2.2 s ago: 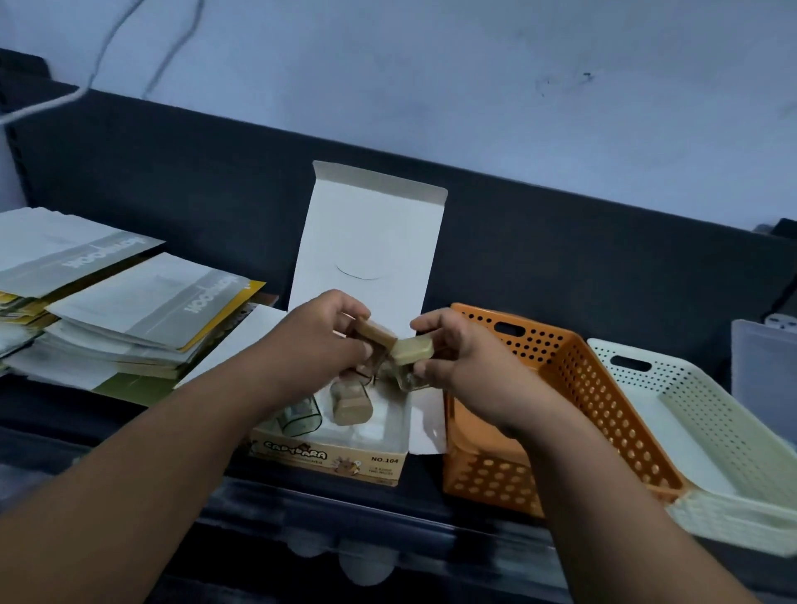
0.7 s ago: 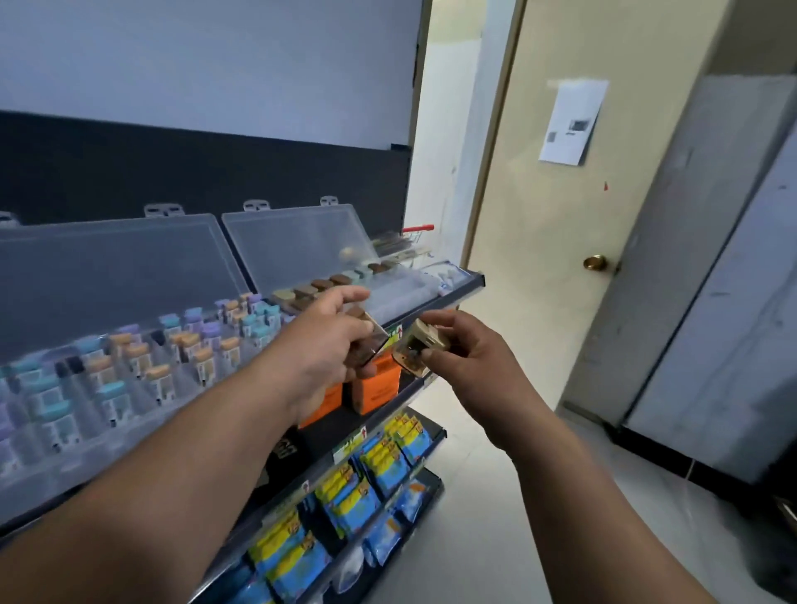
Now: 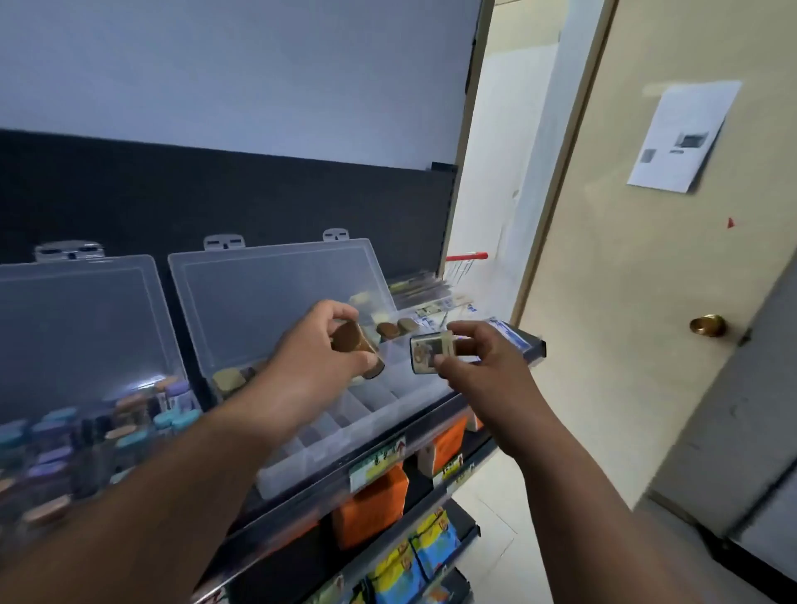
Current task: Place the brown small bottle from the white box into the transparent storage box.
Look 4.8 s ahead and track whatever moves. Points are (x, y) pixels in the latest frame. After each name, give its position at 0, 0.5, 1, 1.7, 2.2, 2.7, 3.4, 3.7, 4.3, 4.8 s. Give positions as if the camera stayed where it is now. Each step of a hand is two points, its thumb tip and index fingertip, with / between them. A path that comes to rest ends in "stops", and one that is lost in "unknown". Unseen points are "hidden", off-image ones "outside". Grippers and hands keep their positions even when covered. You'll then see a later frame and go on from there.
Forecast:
small bottle with dark brown cap: (356, 346) (364, 346) (350, 362) stops
small bottle with beige cap: (431, 352) (419, 321) (412, 335) (412, 347) (412, 358) hidden hidden hidden hidden hidden
left hand: (375, 353)/(365, 313) (388, 341)/(384, 316) (391, 364)/(381, 341) (365, 340)/(332, 309) (76, 464)/outside unknown
right hand: (434, 353)/(441, 321) (413, 336)/(397, 309) (395, 355)/(383, 341) (367, 338)/(354, 309) (129, 457)/(118, 358) unknown

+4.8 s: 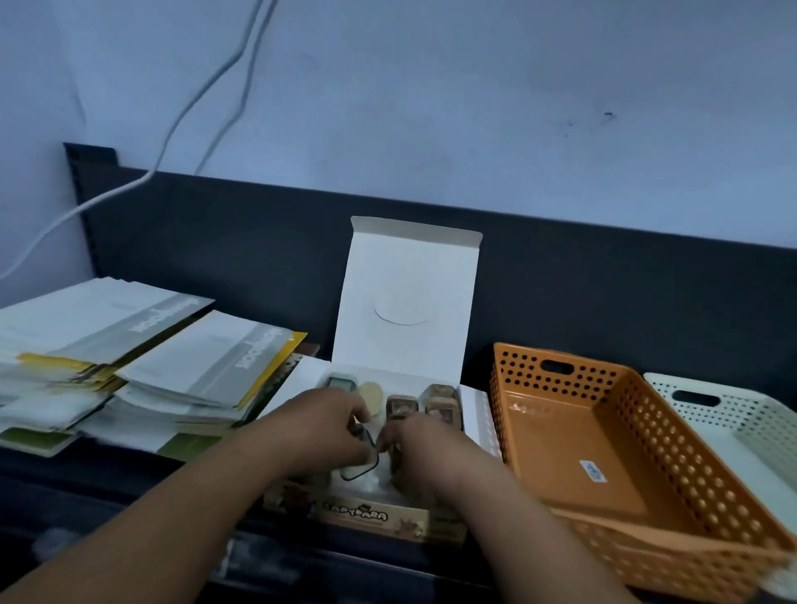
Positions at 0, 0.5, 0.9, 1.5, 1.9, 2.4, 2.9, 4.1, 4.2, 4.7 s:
small bottle with green cap: (360, 453) (431, 362) (684, 426) hidden hidden outside outside outside outside outside
small bottle with taupe cap: (396, 461) (480, 364) outside hidden hidden hidden outside outside outside outside
left hand: (373, 448)/(378, 418) (430, 348)/(447, 346) (657, 413)/(654, 390) outside unknown
right hand: (394, 473)/(369, 436) (479, 372)/(469, 342) (721, 428)/(720, 416) unknown

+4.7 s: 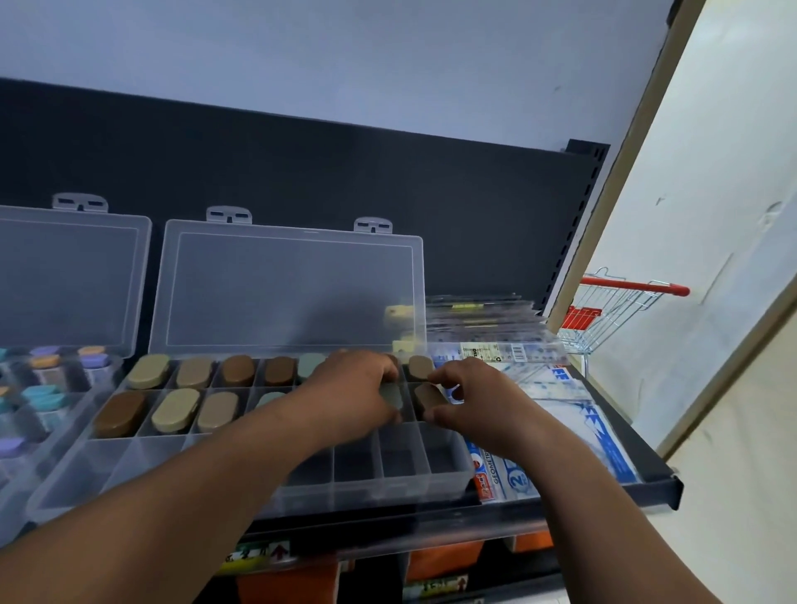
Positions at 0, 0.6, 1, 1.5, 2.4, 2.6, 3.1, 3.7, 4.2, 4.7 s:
left hand: (405, 415)/(407, 383) (325, 375)/(303, 292) outside unknown
right hand: (423, 409)/(421, 382) (335, 373)/(361, 311) outside unknown

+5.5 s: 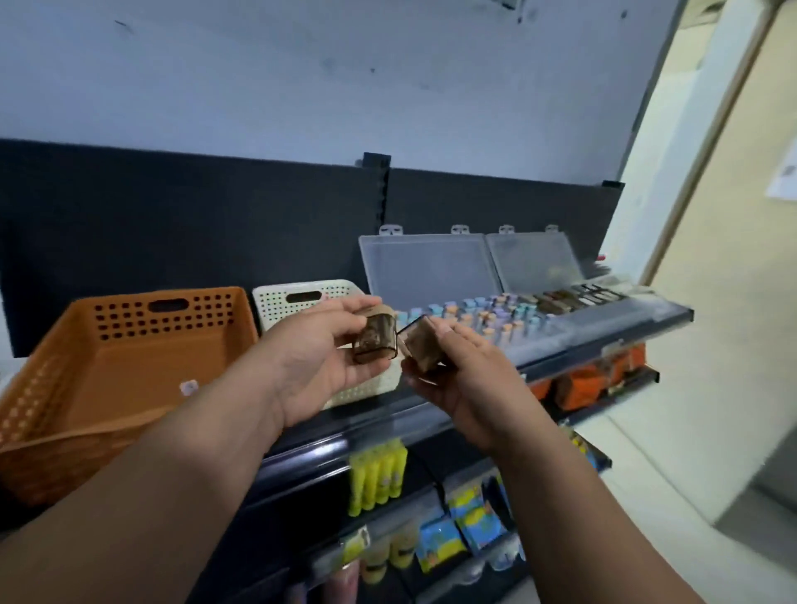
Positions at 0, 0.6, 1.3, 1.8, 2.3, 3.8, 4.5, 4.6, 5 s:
small bottle with taupe cap: (374, 334) (644, 368) (617, 302) (582, 294) (579, 313) hidden hidden hidden hidden
small bottle with dark brown cap: (422, 344) (686, 392) (649, 313) (601, 299) (593, 312) hidden hidden hidden hidden
left hand: (365, 326)/(387, 304) (636, 357)/(659, 348) (614, 295)/(621, 286) (596, 302)/(587, 281) (594, 320)/(584, 306) (452, 438)/(375, 383) outside outside outside
right hand: (430, 326)/(414, 327) (685, 402)/(684, 375) (658, 317)/(656, 300) (609, 298)/(602, 286) (594, 316)/(598, 311) (455, 417)/(418, 353) (54, 495)/(8, 404) outside outside

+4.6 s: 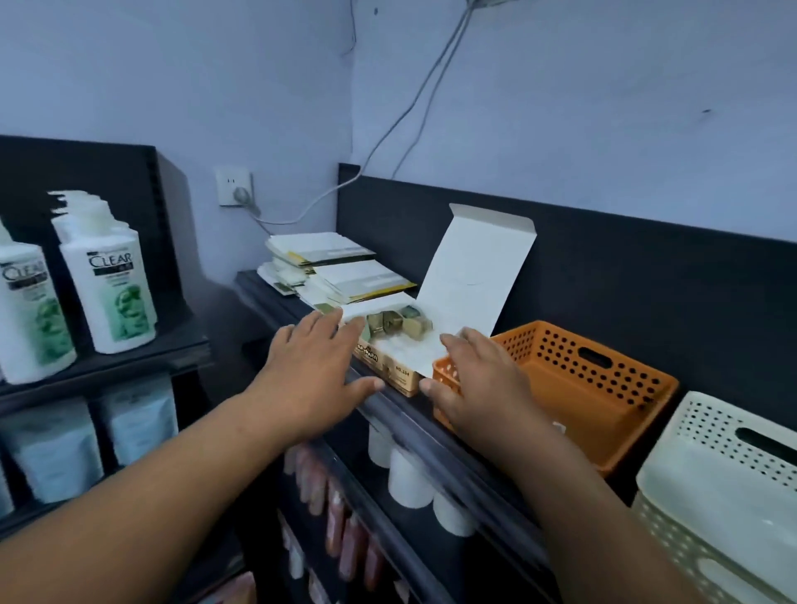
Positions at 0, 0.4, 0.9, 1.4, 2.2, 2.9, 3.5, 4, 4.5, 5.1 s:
small bottle with beige cap: (415, 328) (415, 328) (413, 323) (412, 319) (438, 276) (681, 441) hidden hidden hidden hidden
small bottle with taupe cap: (460, 342) (460, 342) (460, 342) (455, 339) (463, 285) (762, 515) hidden hidden hidden hidden
left hand: (388, 371)/(366, 302) (411, 327)/(403, 278) (418, 325)/(432, 310) (409, 318)/(409, 314) (445, 276)/(455, 271) (693, 405)/(734, 451) unknown
right hand: (422, 373)/(442, 325) (433, 335)/(454, 299) (433, 321)/(457, 287) (442, 337)/(452, 334) (452, 282)/(466, 266) (788, 504)/(776, 477) unknown

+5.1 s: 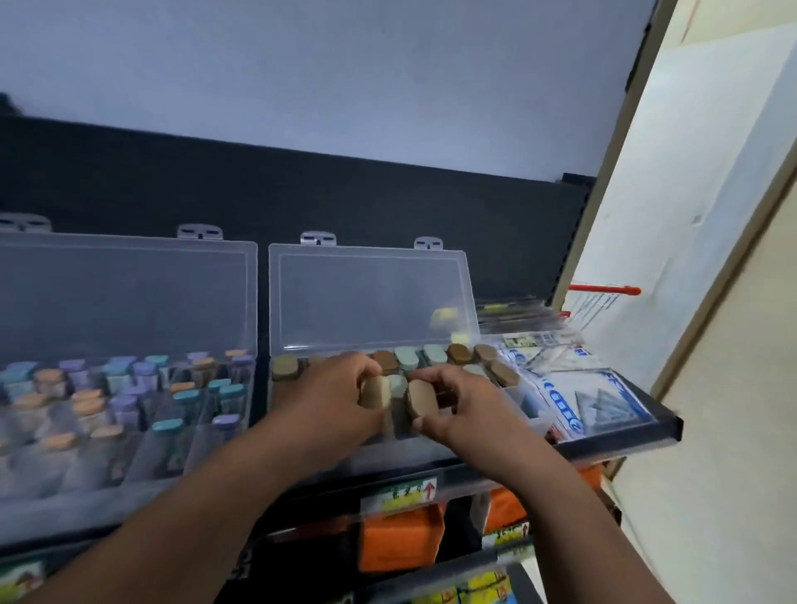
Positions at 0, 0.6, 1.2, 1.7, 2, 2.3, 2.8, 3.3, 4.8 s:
small bottle with beige cap: (376, 397) (374, 419) (371, 425) (371, 425) hidden hidden hidden hidden hidden
small bottle with taupe cap: (422, 401) (426, 414) (403, 434) (378, 454) hidden hidden hidden hidden hidden
left hand: (392, 412)/(392, 375) (386, 433)/(384, 412) (345, 405)/(322, 340) outside unknown
right hand: (411, 417)/(407, 370) (406, 438)/(408, 412) (362, 393)/(361, 348) outside/(21, 357) outside unknown

